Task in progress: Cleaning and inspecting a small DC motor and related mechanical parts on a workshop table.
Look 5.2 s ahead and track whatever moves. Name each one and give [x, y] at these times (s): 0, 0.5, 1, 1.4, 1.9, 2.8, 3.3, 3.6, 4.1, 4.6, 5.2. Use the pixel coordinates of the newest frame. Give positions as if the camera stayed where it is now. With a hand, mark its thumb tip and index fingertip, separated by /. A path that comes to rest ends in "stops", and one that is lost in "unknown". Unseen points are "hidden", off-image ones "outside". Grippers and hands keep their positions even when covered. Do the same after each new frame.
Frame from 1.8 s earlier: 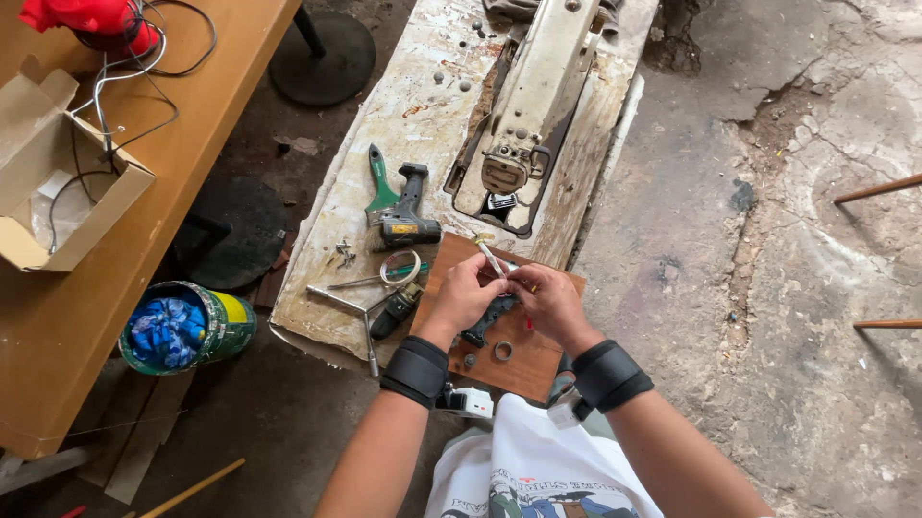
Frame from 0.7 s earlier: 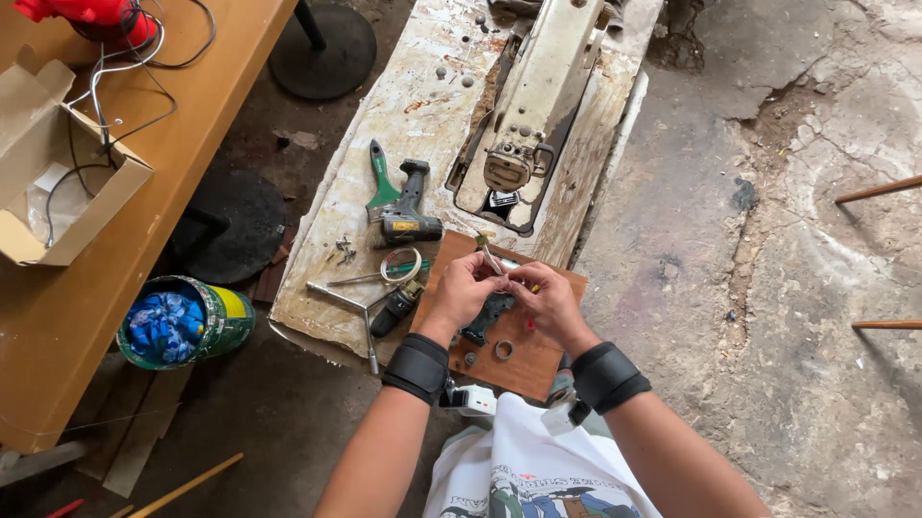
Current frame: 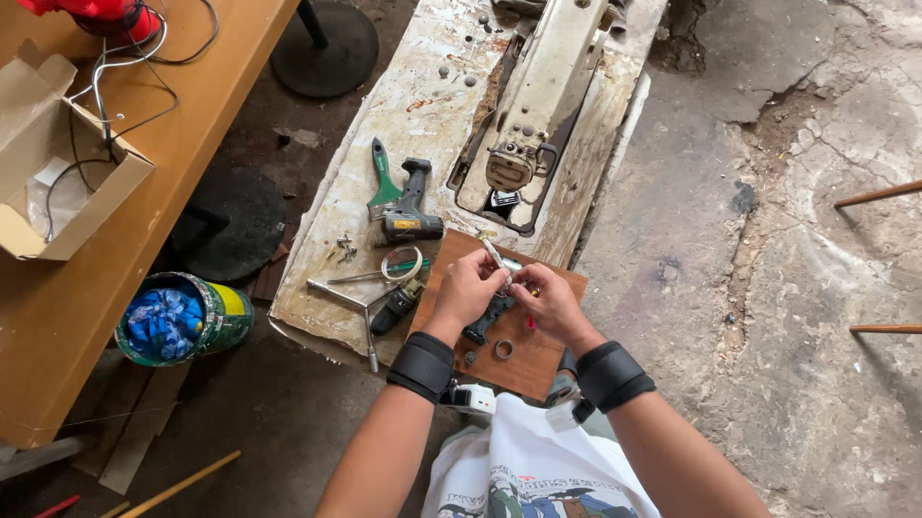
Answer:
green-handled paintbrush: [385, 181] [385, 181] [385, 181] [385, 181] [385, 181] [385, 181] [385, 181] [385, 181] [355, 190] [542, 210] [655, 290]
wired circuit board and switch assembly: [507, 281] [508, 282] [511, 283] [501, 286] [498, 291] [458, 324] [458, 319] [458, 319] [458, 319] [458, 319] [486, 302]
left hand: [506, 269]/[501, 269] [510, 274]/[504, 271] [509, 281]/[508, 276] [507, 269]/[506, 273] [488, 257]/[494, 270] [399, 363]/[386, 360] [356, 368]/[344, 364] [356, 258]/[346, 255] [344, 216]/[339, 213] [455, 255]/[446, 248] [450, 304]/[454, 293]
right hand: [510, 289]/[514, 283] [510, 288]/[516, 284] [509, 293]/[512, 282] [502, 305]/[506, 299] [520, 298]/[513, 293] [523, 261]/[523, 263] [534, 231]/[530, 241] [560, 237]/[555, 246] [653, 264]/[645, 272] [526, 242]/[526, 202] [633, 304]/[635, 287]

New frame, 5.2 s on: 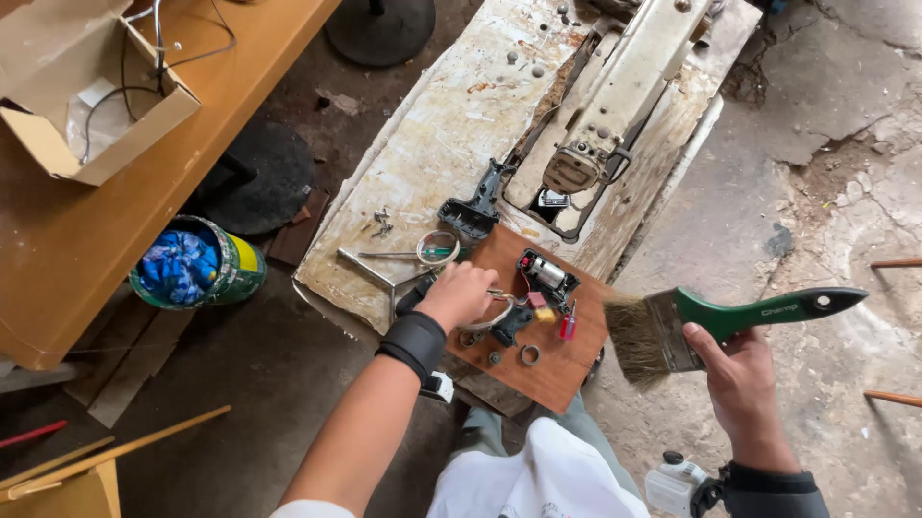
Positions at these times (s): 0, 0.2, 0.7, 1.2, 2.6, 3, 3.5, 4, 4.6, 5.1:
green-handled paintbrush: [706, 319] [697, 315] [658, 259] [656, 288] [624, 327] [619, 336] [627, 312] [615, 346] [599, 338] [637, 354]
wired circuit board and switch assembly: [521, 302] [526, 283] [560, 196] [552, 264] [536, 236] [540, 241] [544, 240] [548, 257] [534, 251] [551, 270]
left hand: [486, 296]/[492, 287] [508, 279]/[504, 279] [551, 170]/[539, 185] [567, 238]/[561, 246] [535, 219]/[536, 200] [538, 218]/[543, 208] [544, 217]/[548, 200] [541, 228]/[548, 214] [543, 219]/[548, 211] [555, 252]/[564, 229]
right hand: [688, 328]/[689, 311] [672, 325]/[686, 295] [635, 262]/[650, 234] [637, 290]/[656, 256] [595, 291]/[603, 260] [599, 299]/[606, 269] [601, 284]/[610, 258] [590, 303]/[601, 281] [580, 301]/[588, 276] [617, 311]/[623, 292]

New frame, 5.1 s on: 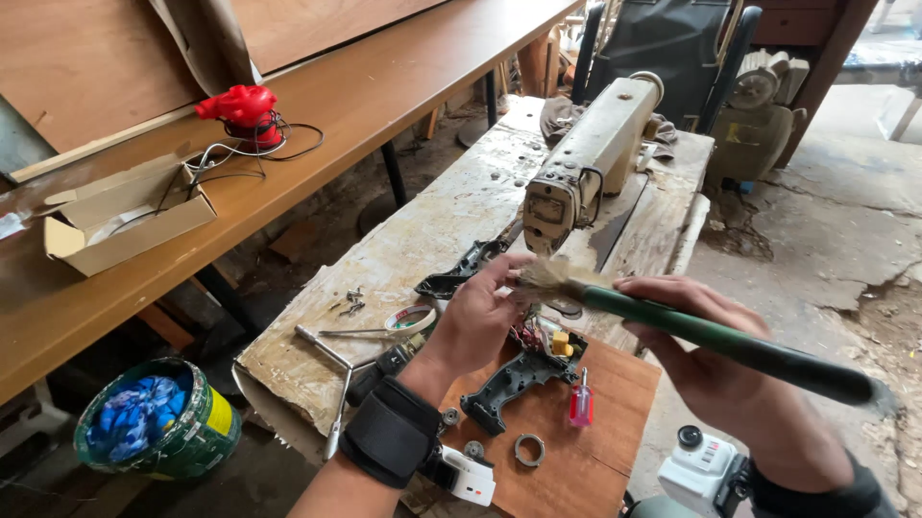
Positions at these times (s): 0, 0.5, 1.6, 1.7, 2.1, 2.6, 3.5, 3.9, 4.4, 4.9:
green-handled paintbrush: [655, 317] [690, 304] [604, 338] [631, 325] [674, 333] [686, 344] [580, 346] [592, 293] [581, 289] [579, 342]
wired circuit board and switch assembly: [536, 324] [534, 320] [517, 304] [525, 321] [533, 358] [527, 335] [483, 337] [489, 340] [486, 339] [501, 342]
left hand: [531, 287]/[539, 264] [524, 293]/[533, 266] [509, 269]/[517, 249] [515, 283]/[516, 260] [516, 358]/[516, 338] [528, 347]/[532, 321] [502, 291]/[510, 293] [496, 286]/[505, 288] [502, 282]/[504, 287] [531, 274]/[520, 306]
right hand: [625, 325]/[621, 286] [649, 326]/[659, 281] [600, 358]/[576, 320] [622, 346]/[609, 314] [652, 348]/[649, 310] [653, 361]/[646, 316] [577, 354]/[550, 325] [567, 316]/[572, 269] [559, 315]/[563, 278] [591, 362]/[546, 324]

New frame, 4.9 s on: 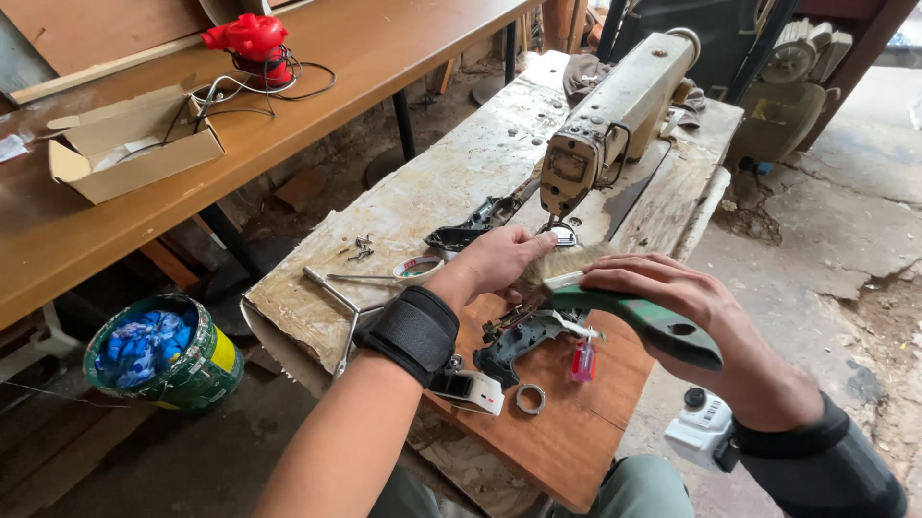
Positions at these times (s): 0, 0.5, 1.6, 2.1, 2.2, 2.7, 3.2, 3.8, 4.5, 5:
green-handled paintbrush: [612, 302] [599, 304] [655, 262] [663, 259] [642, 258] [607, 290] [599, 311] [628, 306] [729, 296] [747, 302]
wired circuit board and switch assembly: [521, 302] [529, 302] [560, 309] [558, 307] [561, 307] [550, 272] [543, 264] [542, 270] [568, 299] [570, 288]
left hand: [560, 236]/[543, 268] [552, 237]/[547, 267] [561, 282]/[558, 276] [560, 274]/[553, 270] [555, 272]/[550, 270] [541, 246]/[543, 251] [539, 251]/[540, 254] [536, 246]/[544, 252] [548, 293]/[572, 260] [566, 322]/[576, 310]
right hand: [622, 323]/[580, 281] [608, 326]/[579, 286] [611, 277]/[625, 232] [616, 277]/[626, 235] [603, 277]/[612, 236] [605, 306]/[596, 271] [607, 334]/[582, 293] [620, 313]/[610, 287] [697, 318]/[699, 287] [714, 319]/[719, 289]

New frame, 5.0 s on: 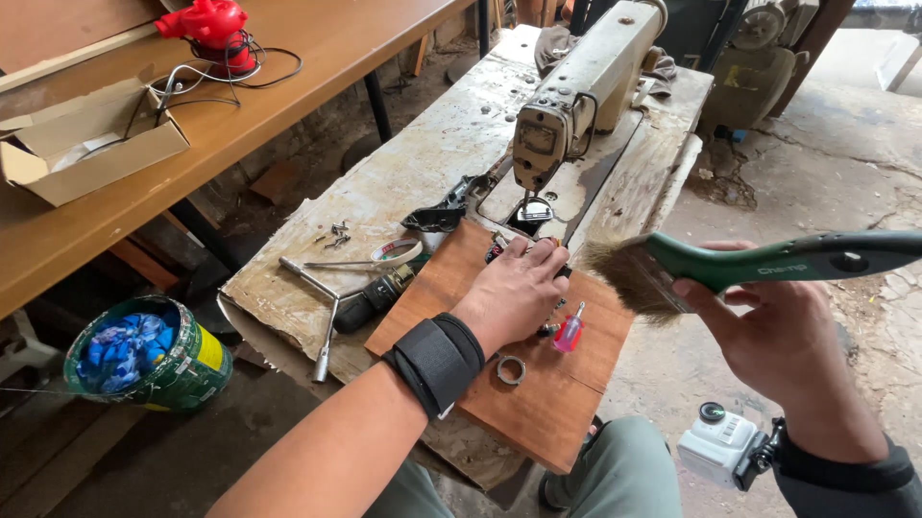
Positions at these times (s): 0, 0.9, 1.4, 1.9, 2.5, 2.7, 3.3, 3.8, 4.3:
green-handled paintbrush: [713, 268] [684, 247] [670, 244] [619, 267] [615, 267] [679, 248] [608, 278] [652, 272] [635, 272]
wired circuit board and switch assembly: [545, 266] [522, 217] [513, 230] [494, 226] [499, 220] [516, 236] [507, 258] [506, 243] [493, 248]
left hand: [543, 300]/[552, 288] [526, 208]/[525, 206] [500, 211]/[519, 203] [501, 216]/[502, 196] [489, 204]/[505, 189] [504, 222]/[513, 204] [522, 218]/[538, 200] [494, 196]/[511, 180] [480, 199]/[494, 195]
right hand: [682, 287]/[686, 257] [623, 243]/[663, 201] [607, 252]/[634, 199] [579, 281]/[588, 226] [580, 285]/[587, 228] [611, 256]/[637, 194] [570, 277]/[596, 224] [597, 279]/[614, 223] [584, 284]/[595, 229]

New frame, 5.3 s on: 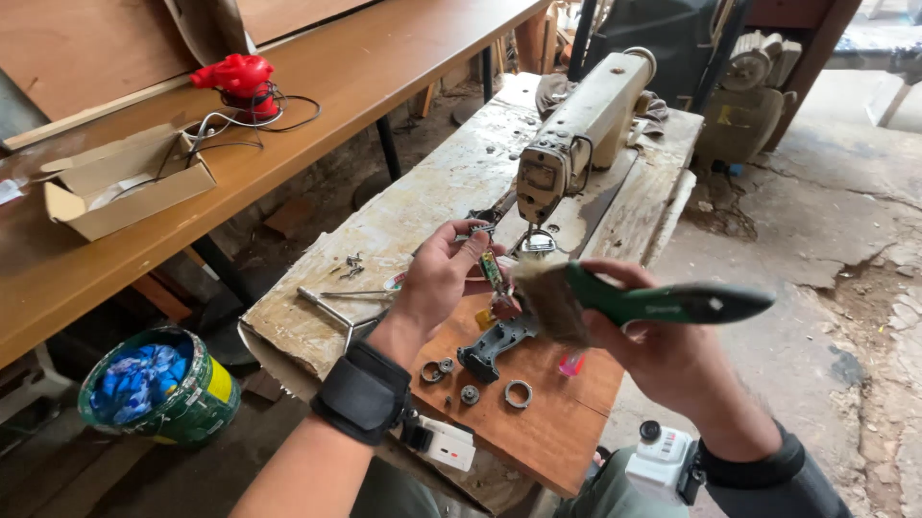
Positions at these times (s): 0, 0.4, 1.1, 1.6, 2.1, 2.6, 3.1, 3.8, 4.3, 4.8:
green-handled paintbrush: [617, 304] [617, 273] [570, 382] [623, 341] [630, 303] [602, 274] [610, 279] [600, 341] [604, 336] [605, 324]
wired circuit board and switch assembly: [491, 270] [511, 284] [509, 273] [505, 279] [503, 283] [507, 266] [509, 266] [503, 265] [519, 262] [514, 260]
left hand: [481, 234]/[490, 230] [518, 262]/[515, 255] [520, 244]/[509, 244] [511, 241]/[505, 246] [509, 246]/[505, 248] [515, 268]/[515, 244] [535, 264]/[512, 238] [516, 236]/[506, 253] [513, 242]/[519, 253] [504, 244]/[512, 255]
right hand: [587, 323]/[587, 271] [582, 288]/[604, 247] [555, 390]/[513, 366] [610, 362]/[576, 327] [614, 323]/[598, 289] [582, 280]/[589, 250] [590, 289]/[593, 259] [598, 351]/[569, 321] [609, 348]/[566, 313] [595, 332]/[586, 295]

